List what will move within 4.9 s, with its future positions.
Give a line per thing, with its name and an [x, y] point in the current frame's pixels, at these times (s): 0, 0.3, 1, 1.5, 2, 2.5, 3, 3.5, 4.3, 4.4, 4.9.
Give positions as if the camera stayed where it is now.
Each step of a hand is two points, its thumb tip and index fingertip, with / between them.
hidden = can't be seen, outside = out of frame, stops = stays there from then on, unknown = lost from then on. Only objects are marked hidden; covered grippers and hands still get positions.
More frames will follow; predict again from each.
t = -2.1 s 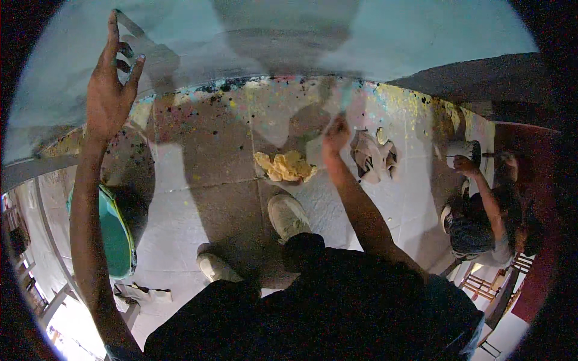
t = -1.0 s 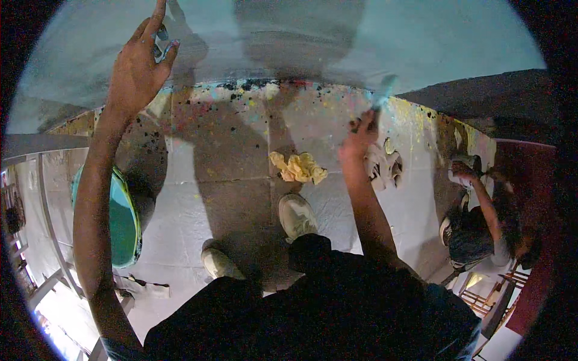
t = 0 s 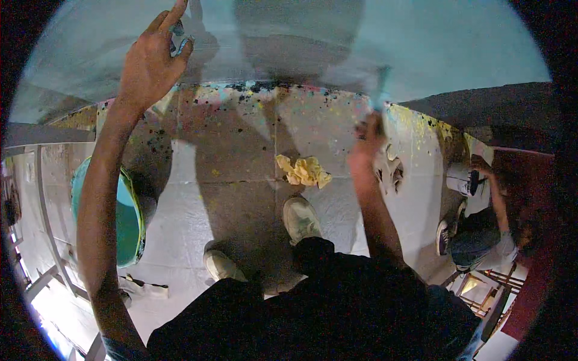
paintbrush coated in turquoise paint: [380, 97] [214, 82] [361, 88] [319, 73] [318, 86] [334, 97] [247, 89] [327, 84] [254, 80] [314, 85] [265, 91]
left hand: [189, 40]/outside [187, 37]/outside [187, 41]/outside [177, 41]/outside [179, 42]/outside [170, 46]/[174, 3] [134, 62]/[128, 17] [115, 102]/[100, 59] [112, 131]/[92, 94] [113, 134]/[93, 93] [118, 127]/[102, 84]
right hand: [367, 114]/[363, 117] [230, 111]/[229, 113] [357, 110]/[348, 109] [323, 104]/[317, 112] [307, 111]/[304, 111] [332, 120]/[331, 119] [251, 114]/[253, 108] [325, 107]/[324, 104] [254, 99]/[260, 98] [312, 103]/[311, 106] [263, 109]/[264, 107]

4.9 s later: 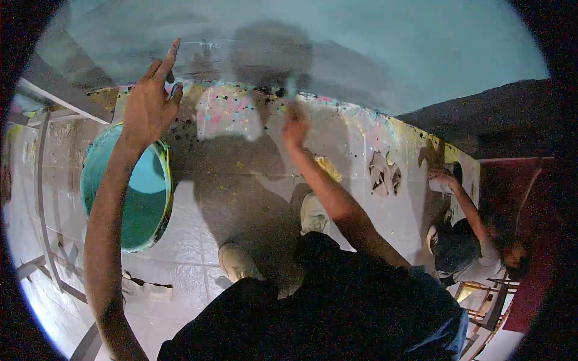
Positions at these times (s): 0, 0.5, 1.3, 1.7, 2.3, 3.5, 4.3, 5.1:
paintbrush coated in turquoise paint: [292, 97] [319, 102] [283, 99] [389, 129] [259, 109] [375, 110] [307, 110] [273, 114]
left hand: [178, 88]/[180, 41] [190, 80]/[201, 36] [256, 42]/outside [256, 44]/[261, 3] [254, 49]/[263, 5] [251, 44]/[261, 1] [253, 46]/[261, 5] [250, 47]/[253, 6]
right hand: [289, 111]/[289, 110] [317, 117]/[315, 120] [283, 120]/[281, 123] [382, 140]/[381, 138] [276, 134]/[275, 131] [377, 124]/[371, 128] [318, 129]/[317, 126] [289, 133]/[290, 133]

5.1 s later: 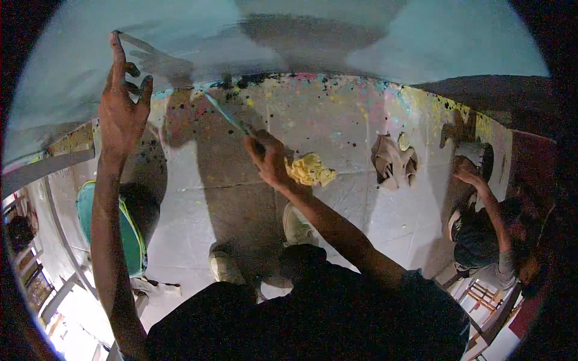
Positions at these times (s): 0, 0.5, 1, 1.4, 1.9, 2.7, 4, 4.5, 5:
paintbrush coated in turquoise paint: [231, 119] [409, 110] [241, 103] [413, 109] [239, 99] [178, 92] [222, 61] [306, 51] [184, 59]
left hand: [147, 78]/[119, 36] [149, 82]/[120, 37] [153, 78]/[122, 33] [151, 79]/[123, 35] [147, 80]/[119, 38] [96, 136]/[65, 105] [95, 128]/[60, 91] [107, 89]/[68, 36] [72, 118]/[38, 78]
right hand: [254, 139]/[257, 136] [396, 123]/[402, 118] [261, 126]/[257, 125] [408, 122]/[402, 121] [253, 125]/[253, 128] [181, 112]/[184, 110] [223, 97]/[226, 97] [303, 84]/[295, 94] [189, 96]/[192, 94]

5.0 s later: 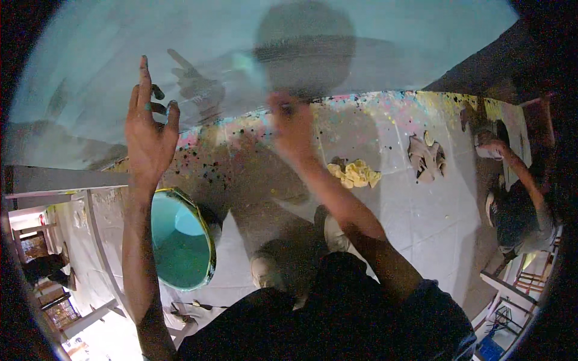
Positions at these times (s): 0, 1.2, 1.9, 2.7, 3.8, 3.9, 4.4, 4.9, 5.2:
paintbrush coated in turquoise paint: [259, 79] [406, 91] [323, 84] [342, 90] [397, 92] [428, 94] [366, 107] [453, 98] [384, 106]
left hand: [170, 108]/[145, 61] [222, 66]/[203, 17] [221, 65]/[205, 16] [229, 64]/[208, 15] stops
right hand: [266, 106]/[266, 107] [406, 103]/[401, 107] [343, 107]/[341, 103] [369, 106]/[366, 117] [407, 107]/[404, 107] [430, 105]/[426, 105] [381, 124]/[379, 122] [451, 106]/[446, 110] [394, 119]/[392, 120]

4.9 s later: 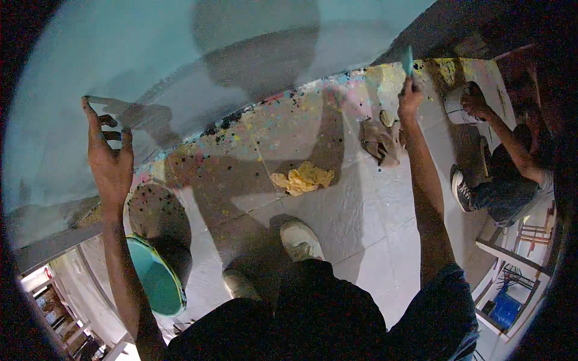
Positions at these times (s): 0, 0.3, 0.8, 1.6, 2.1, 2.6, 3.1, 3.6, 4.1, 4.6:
paintbrush coated in turquoise paint: [408, 68] [322, 97] [406, 84] [379, 84] [285, 123] [388, 78] [346, 81] [399, 65] [351, 82] [370, 76]
right hand: [407, 77]/[402, 83] [336, 109]/[336, 109] [394, 91]/[391, 94] [372, 95]/[370, 95] [303, 135]/[302, 131] [388, 88]/[385, 96] [357, 98]/[359, 93] [380, 89]/[381, 81] [362, 100]/[361, 98] [370, 88]/[370, 94]

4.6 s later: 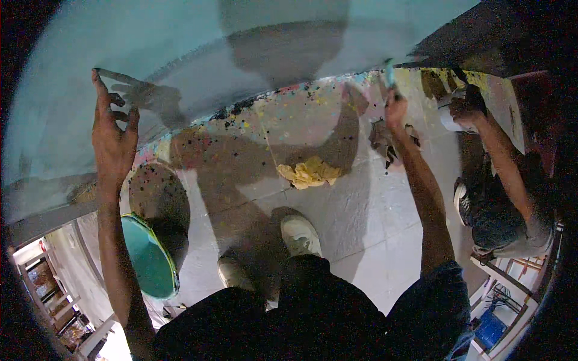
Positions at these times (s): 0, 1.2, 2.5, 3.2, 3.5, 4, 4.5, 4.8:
paintbrush coated in turquoise paint: [390, 79] [356, 96] [320, 108] [237, 114] [319, 100] [215, 135] [278, 107] [152, 164]
left hand: [133, 110]/[99, 72] [122, 119]/[94, 76] [91, 146]/[66, 124] [92, 149]/[63, 132] [102, 135]/[71, 113] [111, 127]/[79, 101] [77, 140]/[52, 131] [83, 158]/[64, 145]
right hand: [388, 91]/[388, 97] [375, 119]/[373, 115] [309, 133]/[315, 124] [246, 134]/[251, 130] [310, 122]/[309, 123] [224, 150]/[228, 147] [270, 130]/[276, 122] [163, 173]/[164, 166]

